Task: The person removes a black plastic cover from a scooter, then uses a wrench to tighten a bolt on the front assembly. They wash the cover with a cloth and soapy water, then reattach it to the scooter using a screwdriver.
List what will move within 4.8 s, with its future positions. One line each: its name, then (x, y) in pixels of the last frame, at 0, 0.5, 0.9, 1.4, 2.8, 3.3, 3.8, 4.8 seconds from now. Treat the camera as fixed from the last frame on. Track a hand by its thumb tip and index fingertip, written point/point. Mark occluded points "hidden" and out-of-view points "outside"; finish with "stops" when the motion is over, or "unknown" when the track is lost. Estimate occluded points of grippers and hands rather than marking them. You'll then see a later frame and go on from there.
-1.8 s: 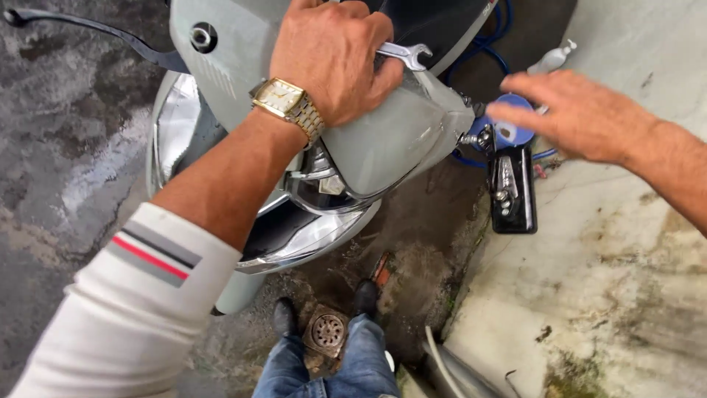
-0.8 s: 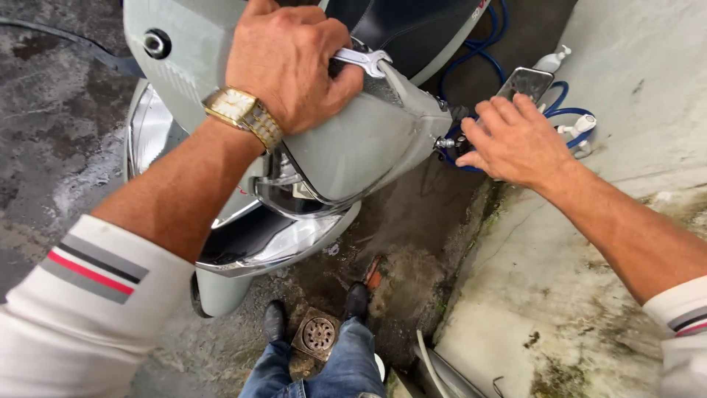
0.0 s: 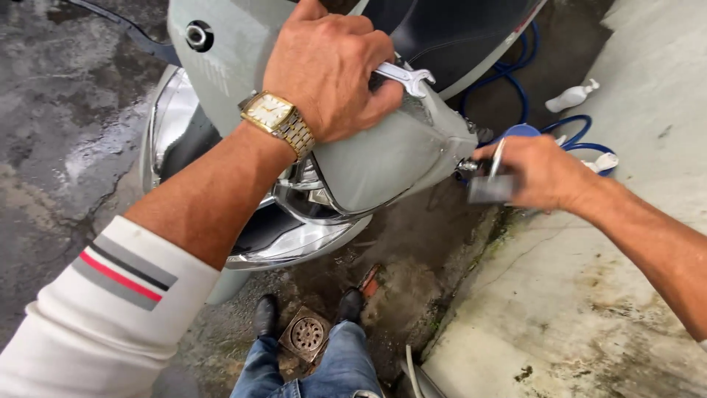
silver open-end wrench: (389, 71) (383, 68) (388, 70) (390, 70) (393, 72) hidden hidden (375, 40)
black rear-view mirror: (494, 182) (536, 140) (497, 203) (537, 138) (502, 231) (507, 218) (490, 205) (476, 182)
right hand: (479, 195)/(473, 160) (483, 187)/(526, 144) (509, 136)/(512, 143) (508, 140)/(497, 146) (506, 194)/(464, 188) (490, 187)/(479, 176) (496, 162)/(481, 167) (482, 178)/(482, 162)

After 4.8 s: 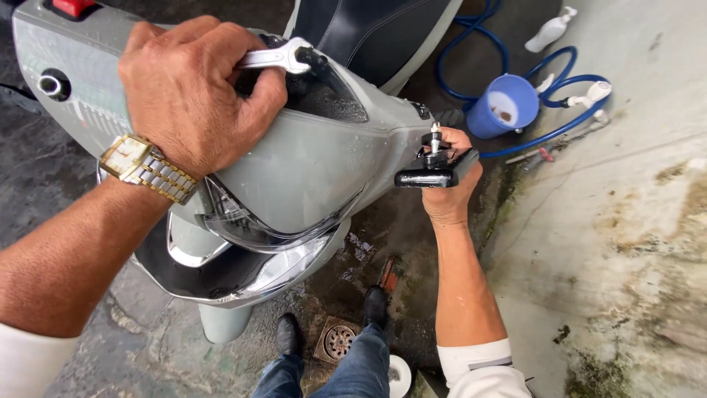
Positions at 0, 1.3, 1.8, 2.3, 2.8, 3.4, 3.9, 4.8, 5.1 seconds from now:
silver open-end wrench: (258, 59) (462, 168) (468, 141) (471, 186) (511, 247) (450, 169) (472, 207) (452, 164) (421, 201)
black rear-view mirror: (436, 170) hidden hidden hidden (489, 163) (504, 126) (504, 126) (538, 124) (539, 120)
left hand: (265, 68)/(258, 67) (454, 144)/(448, 139) (472, 144)/(462, 141) (494, 186)/(460, 159) (507, 251)/(508, 222) (462, 148)/(473, 146) (529, 112)/(496, 56) (528, 143)/(513, 138) (531, 142)/(513, 138)
right hand: (441, 165)/(440, 146) (456, 127)/(445, 146) (454, 121)/(444, 118) (460, 166)/(439, 145) (482, 180)/(473, 155) (516, 152)/(508, 98) (476, 205)/(461, 202) (450, 168)/(446, 167) (425, 193)/(418, 189)

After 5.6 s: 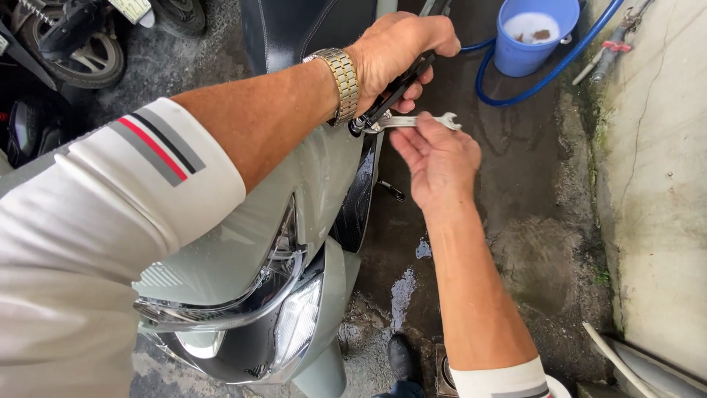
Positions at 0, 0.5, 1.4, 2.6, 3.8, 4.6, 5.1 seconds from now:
silver open-end wrench: (407, 122) (398, 148) (328, 224) (391, 129) (359, 166) (480, 147) (387, 131)
black rear-view mirror: (429, 20) (434, 16) outside outside outside (439, 8) (435, 14)
left hand: (452, 45)/(438, 56) (451, 49)/(436, 52) (434, 43)/(418, 41) (435, 45)/(426, 53) outside/(442, 31) outside/(460, 3) (428, 88)/(397, 35)
right hand: (423, 114)/(426, 120) (406, 148)/(412, 149) (329, 232)/(321, 240) (392, 132)/(399, 142) (352, 170)/(345, 178) (473, 147)/(461, 149) (393, 131)/(390, 151)

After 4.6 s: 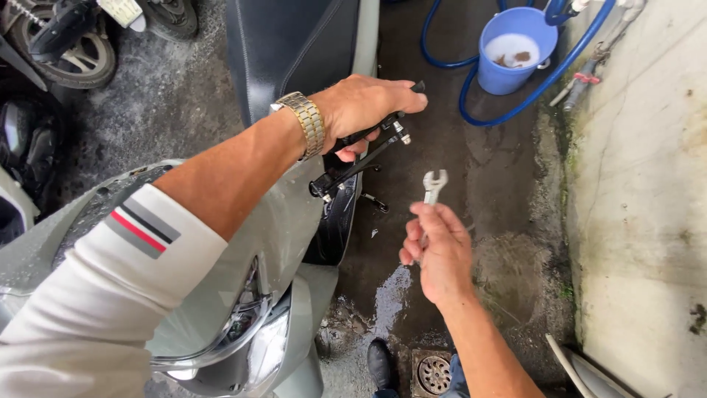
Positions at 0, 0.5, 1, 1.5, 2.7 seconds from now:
silver open-end wrench: (429, 210) (349, 193) (338, 194) (334, 204) (445, 159)
left hand: (421, 101)/(408, 95) (374, 176)/(354, 118) (380, 160)/(365, 152) (379, 168)/(370, 148) (385, 154)/(381, 136)
right hand: (423, 210)/(413, 211) (354, 195)/(352, 209) (341, 196)/(356, 204) (331, 205)/(332, 222) (438, 130)/(438, 137)

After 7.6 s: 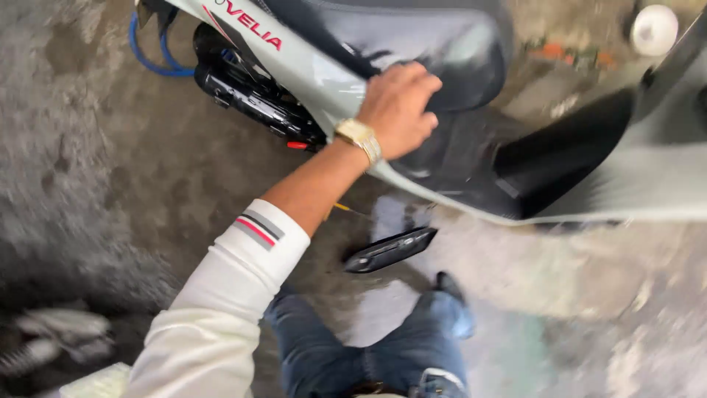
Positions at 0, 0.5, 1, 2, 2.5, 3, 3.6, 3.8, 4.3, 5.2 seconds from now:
silver open-end wrench: hidden (366, 173) (274, 165) (307, 181) hidden hidden hidden (296, 176) stops
black plastic exhaust cover: (390, 250) (390, 250) (390, 250) (352, 227) (307, 185) (293, 186) (292, 176) (282, 180) (290, 177) (269, 175)
left hand: (433, 119)/(438, 82) (311, 140)/(317, 128) (284, 158)/(292, 163) (316, 186)/(322, 185) (285, 159)/(286, 141) (264, 177)/(274, 163) (273, 172)/(278, 171) (264, 174)/(271, 171) (269, 165)/(274, 155) (256, 164)/(246, 164)

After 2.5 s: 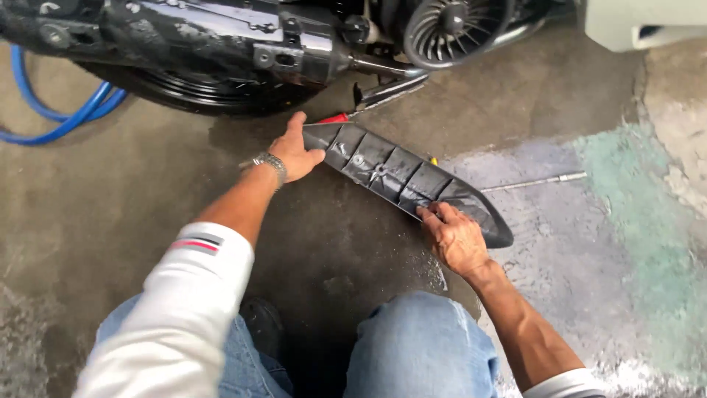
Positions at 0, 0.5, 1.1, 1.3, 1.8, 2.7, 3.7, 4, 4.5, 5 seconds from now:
black plastic exhaust cover: (400, 179) (364, 200) (350, 183) (336, 200) (344, 188) (305, 205) outside hidden hidden hidden
left hand: (319, 154)/(300, 117) (294, 216)/(298, 181) (305, 199)/(312, 194) (291, 210)/(300, 199) (291, 188)/(290, 169) (266, 199)/(247, 210) outside unknown
right hand: (429, 225)/(419, 212) (391, 224)/(385, 221) (398, 215)/(408, 200) (393, 207)/(410, 208) (406, 167)/(413, 167) (367, 180)/(376, 178) (80, 263)/(146, 283) outside unknown

